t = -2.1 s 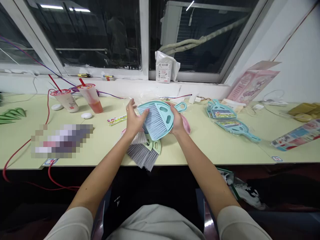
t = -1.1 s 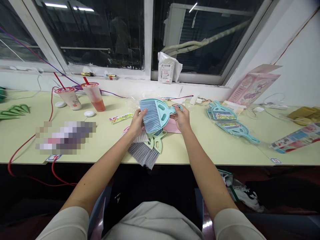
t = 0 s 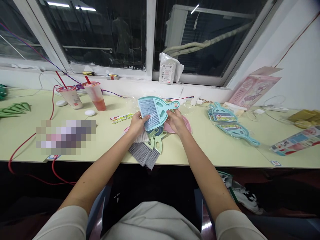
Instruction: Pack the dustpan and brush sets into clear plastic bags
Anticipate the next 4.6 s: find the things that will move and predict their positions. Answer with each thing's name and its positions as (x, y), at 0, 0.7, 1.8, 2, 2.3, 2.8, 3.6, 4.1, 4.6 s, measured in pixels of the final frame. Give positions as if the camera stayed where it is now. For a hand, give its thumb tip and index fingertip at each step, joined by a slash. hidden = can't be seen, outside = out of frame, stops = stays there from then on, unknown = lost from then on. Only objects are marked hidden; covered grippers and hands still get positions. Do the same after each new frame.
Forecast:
teal dustpan and brush set: (155, 112) (164, 116) (162, 119) (163, 119) (164, 119) (164, 118) (175, 112) (179, 111) (178, 111)
yellow printed label card: (122, 118) (124, 117) (158, 120) (159, 120) (162, 118) (162, 118) (172, 112) (177, 111) (175, 110)
left hand: (153, 115)/(149, 112) (121, 116)/(116, 115) (154, 113)/(155, 106) (156, 114)/(157, 105) (160, 113)/(157, 109) (162, 121)/(163, 115) (155, 105)/(155, 102) (151, 96)/(150, 92) unknown
right hand: (166, 111)/(169, 109) (168, 114)/(168, 111) (164, 115)/(163, 114) (165, 115)/(164, 114) (167, 114)/(166, 112) (167, 114)/(167, 113) (180, 111)/(179, 108) (186, 110)/(185, 108) (185, 111)/(184, 108)

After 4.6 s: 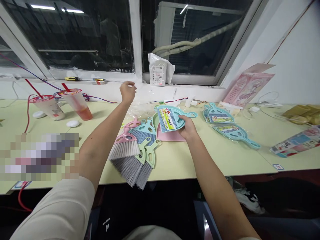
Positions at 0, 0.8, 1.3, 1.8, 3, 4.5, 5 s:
teal dustpan and brush set: (170, 117) (178, 115) (149, 125) (122, 124) (129, 131) (128, 127) (134, 126)
yellow printed label card: (167, 118) (173, 115) (144, 126) (115, 124) (121, 130) (121, 127) (126, 125)
clear plastic bag: (141, 115) (141, 130) (147, 135) (154, 127) (160, 126) (160, 123) (163, 125)
right hand: (178, 117)/(177, 113) (183, 115)/(182, 110) (155, 122)/(153, 120) (166, 116)/(169, 118) (162, 124)/(163, 120) (162, 126)/(159, 119) (162, 124)/(158, 120)

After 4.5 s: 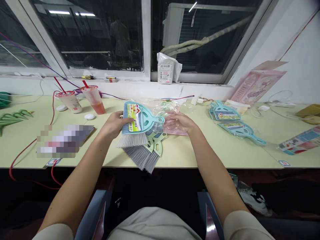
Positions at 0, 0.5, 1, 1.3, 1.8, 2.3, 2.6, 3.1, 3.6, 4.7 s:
teal dustpan and brush set: (139, 118) (144, 117) (147, 117) (147, 119) (150, 119) (146, 118) (145, 117) (138, 117) (133, 116) (145, 113)
yellow printed label card: (134, 117) (137, 117) (141, 116) (141, 117) (143, 118) (140, 118) (138, 116) (132, 115) (128, 115) (139, 113)
left hand: (136, 120)/(134, 114) (139, 120)/(139, 115) (141, 119)/(142, 115) (142, 120)/(144, 116) (145, 121)/(148, 115) (141, 120)/(143, 115) (139, 120)/(141, 114) (134, 119)/(134, 113) (130, 118)/(130, 112) (140, 116)/(141, 111)
right hand: (169, 119)/(166, 113) (169, 117)/(165, 114) (168, 118)/(164, 114) (167, 118)/(164, 114) (169, 117)/(165, 114) (170, 116)/(167, 115) (170, 116)/(167, 116) (172, 115)/(167, 115) (173, 115)/(169, 115) (176, 114)/(170, 112)

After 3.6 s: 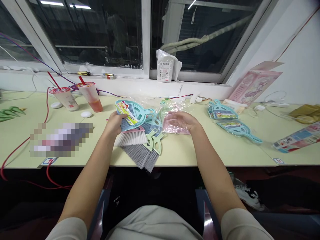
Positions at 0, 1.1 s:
teal dustpan and brush set: (131, 114) (145, 111)
yellow printed label card: (126, 113) (138, 111)
left hand: (129, 116)/(128, 110) (139, 114)/(140, 109)

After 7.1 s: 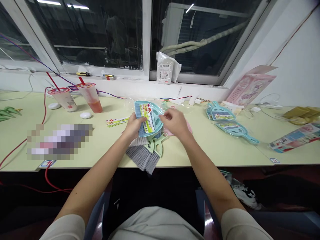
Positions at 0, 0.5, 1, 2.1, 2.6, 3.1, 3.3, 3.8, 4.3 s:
teal dustpan and brush set: (150, 119) (149, 122) (150, 122) (151, 123) (152, 127) (153, 128) (154, 128) (156, 128) (160, 130)
yellow printed label card: (147, 117) (147, 119) (147, 116) hidden (154, 134) (156, 129) (156, 129) (159, 129) (161, 131)
clear plastic bag: (162, 121) (157, 123) (154, 124) (152, 124) (153, 127) (154, 128) (154, 128) (155, 127) (158, 128)
left hand: (148, 119)/(145, 112) (150, 120)/(149, 116) (151, 117)/(150, 116) (148, 115)/(144, 118) (149, 114)/(143, 119) (148, 116)/(141, 118) (148, 116)/(141, 118) (146, 114)/(141, 116) (146, 120)/(148, 108)
right hand: (159, 115)/(165, 117) (154, 116)/(153, 117) (151, 116)/(150, 116) (150, 115)/(149, 116) (151, 118)/(150, 122) (171, 128)/(167, 125) (169, 138)/(168, 132) (171, 139)/(169, 134) (174, 138)/(172, 132)

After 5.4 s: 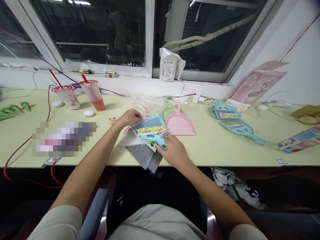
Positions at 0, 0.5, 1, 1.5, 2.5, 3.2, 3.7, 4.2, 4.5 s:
teal dustpan and brush set: (151, 130) (152, 131) (154, 126) (154, 127) (158, 130) (156, 127) (157, 126) stops
yellow printed label card: (151, 131) (151, 130) (154, 125) (154, 126) (157, 129) (155, 127) stops
clear plastic bag: (150, 128) (152, 127) (154, 123) (154, 124) (157, 126) (156, 124) stops
left hand: (140, 120)/(143, 121) (144, 115)/(147, 116) (145, 112)/(138, 108) (143, 113)/(141, 112) (150, 119)/(140, 118) (147, 116)/(141, 112) (146, 117)/(151, 115) (157, 118)/(155, 114) (156, 118)/(155, 113)
right hand: (157, 145)/(161, 141) (155, 118)/(155, 110) (165, 111)/(164, 110) (166, 113)/(166, 113) (169, 114)/(171, 115) (163, 114)/(164, 107) (161, 115)/(164, 112) (162, 114)/(163, 109) (161, 113)/(164, 110)

